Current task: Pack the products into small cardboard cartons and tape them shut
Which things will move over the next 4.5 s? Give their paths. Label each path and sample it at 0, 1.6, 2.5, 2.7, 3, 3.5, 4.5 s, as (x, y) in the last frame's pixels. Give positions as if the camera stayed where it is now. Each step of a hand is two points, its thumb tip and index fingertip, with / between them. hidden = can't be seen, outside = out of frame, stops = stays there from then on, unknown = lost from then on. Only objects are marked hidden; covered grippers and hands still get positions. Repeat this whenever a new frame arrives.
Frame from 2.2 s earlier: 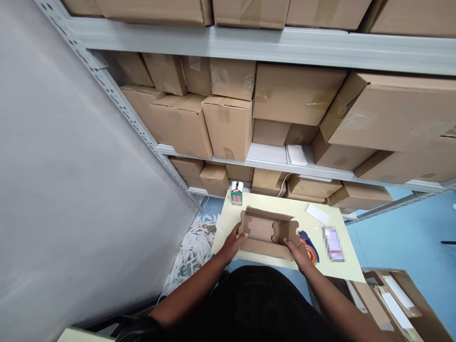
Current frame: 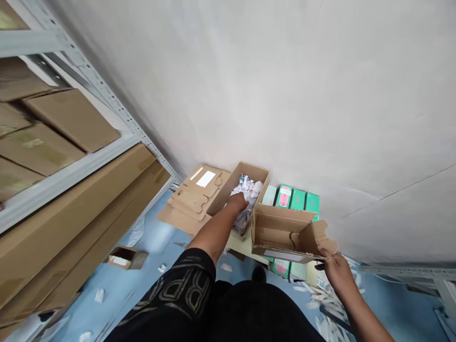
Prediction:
small brown cardboard carton: (286, 235) outside hidden outside outside hidden hidden
wad of crumpled packing paper: (241, 195) outside outside outside outside outside outside
left hand: (249, 206)/(242, 197) outside/(351, 335) outside outside outside outside outside
right hand: (319, 248)/(315, 259) outside outside outside outside unknown

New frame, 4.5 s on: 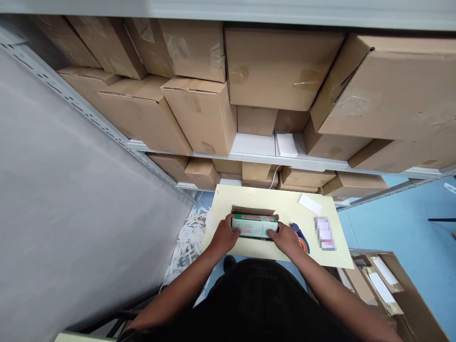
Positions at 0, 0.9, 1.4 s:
small brown cardboard carton: (254, 220) (250, 226) (257, 237)
green and white product box: (254, 226) (250, 229) (256, 237)
left hand: (238, 229)/(235, 215) (233, 232)/(231, 222) (241, 249)/(237, 241)

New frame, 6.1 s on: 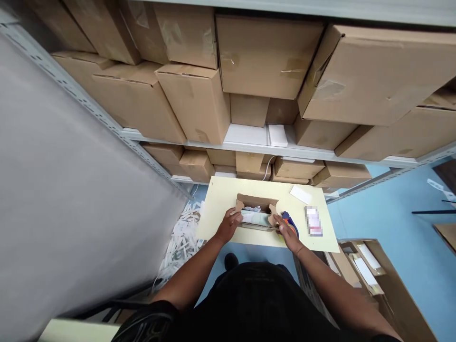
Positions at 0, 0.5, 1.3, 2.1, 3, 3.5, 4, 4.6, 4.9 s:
small brown cardboard carton: (256, 214) (255, 212) (256, 215) (245, 218) (245, 220) (247, 219) (256, 215) stops
blue and orange tape dispenser: (289, 224) (289, 224) (286, 225) (249, 207) (247, 211) (247, 212) (271, 212) (286, 220) (295, 238)
left hand: (239, 218)/(241, 214) (240, 212)/(233, 198) (243, 213)/(247, 211) (241, 204)/(244, 209) (231, 211)/(232, 215) (244, 227)/(242, 206) (247, 226)/(242, 205) stops

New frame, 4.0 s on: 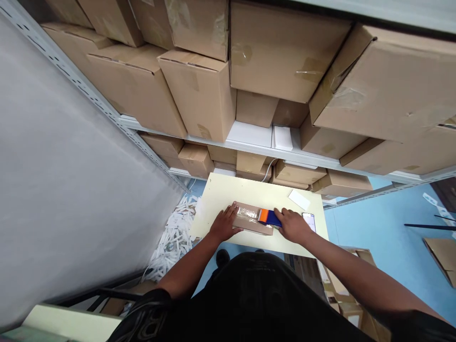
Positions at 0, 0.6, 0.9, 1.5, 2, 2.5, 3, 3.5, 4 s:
small brown cardboard carton: (252, 219) (253, 217) (253, 217) (251, 219) (257, 209) (256, 203) stops
blue and orange tape dispenser: (269, 218) (282, 225) (289, 244) (283, 228) (284, 232) (283, 229) (292, 227) (298, 228) (285, 240)
left hand: (243, 229)/(239, 206) (242, 228)/(239, 205) (242, 226)/(239, 205) (231, 227)/(234, 211) (242, 201)/(239, 198) (240, 218)/(240, 218) (289, 212)/(286, 220) (289, 219)/(289, 223) (282, 206)/(280, 206)
right hand: (281, 227)/(275, 210) (290, 233)/(284, 216) (290, 242)/(286, 231) (282, 237)/(284, 221) (273, 201)/(271, 204) (286, 233)/(289, 232) (297, 235)/(298, 221) (296, 237)/(300, 224) (286, 241)/(285, 237)

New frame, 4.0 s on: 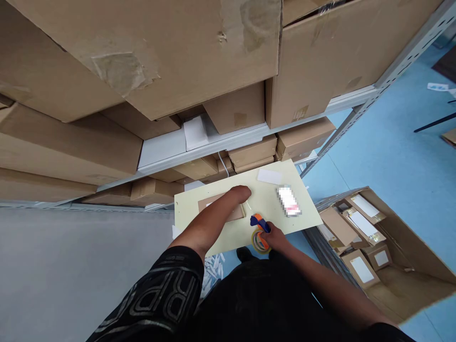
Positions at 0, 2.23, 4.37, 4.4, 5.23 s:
blue and orange tape dispenser: (261, 233) hidden (247, 233) (248, 231) (258, 232)
left hand: (247, 199)/(247, 199) (231, 239)/(217, 222) (232, 227)/(219, 212) (233, 228)/(220, 213) (221, 222)/(210, 206)

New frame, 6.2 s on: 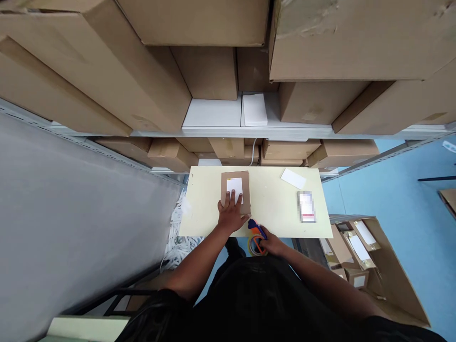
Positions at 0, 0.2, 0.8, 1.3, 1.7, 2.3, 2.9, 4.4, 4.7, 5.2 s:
small brown cardboard carton: (236, 194) (237, 194) (237, 192) (237, 192) (237, 196) (237, 196) (237, 196) (247, 206) (243, 200) (243, 200)
blue and orange tape dispenser: (255, 217) (253, 231) (280, 227) (279, 199) (250, 141) (213, 112) stops
left hand: (249, 213)/(241, 194) (248, 213)/(243, 195) (246, 212)/(242, 196) (245, 213)/(243, 196) (229, 221)/(229, 211) (215, 239)/(217, 230) (228, 182)/(227, 171) (223, 208)/(223, 204) (274, 201)/(274, 202) (294, 181)/(296, 182)

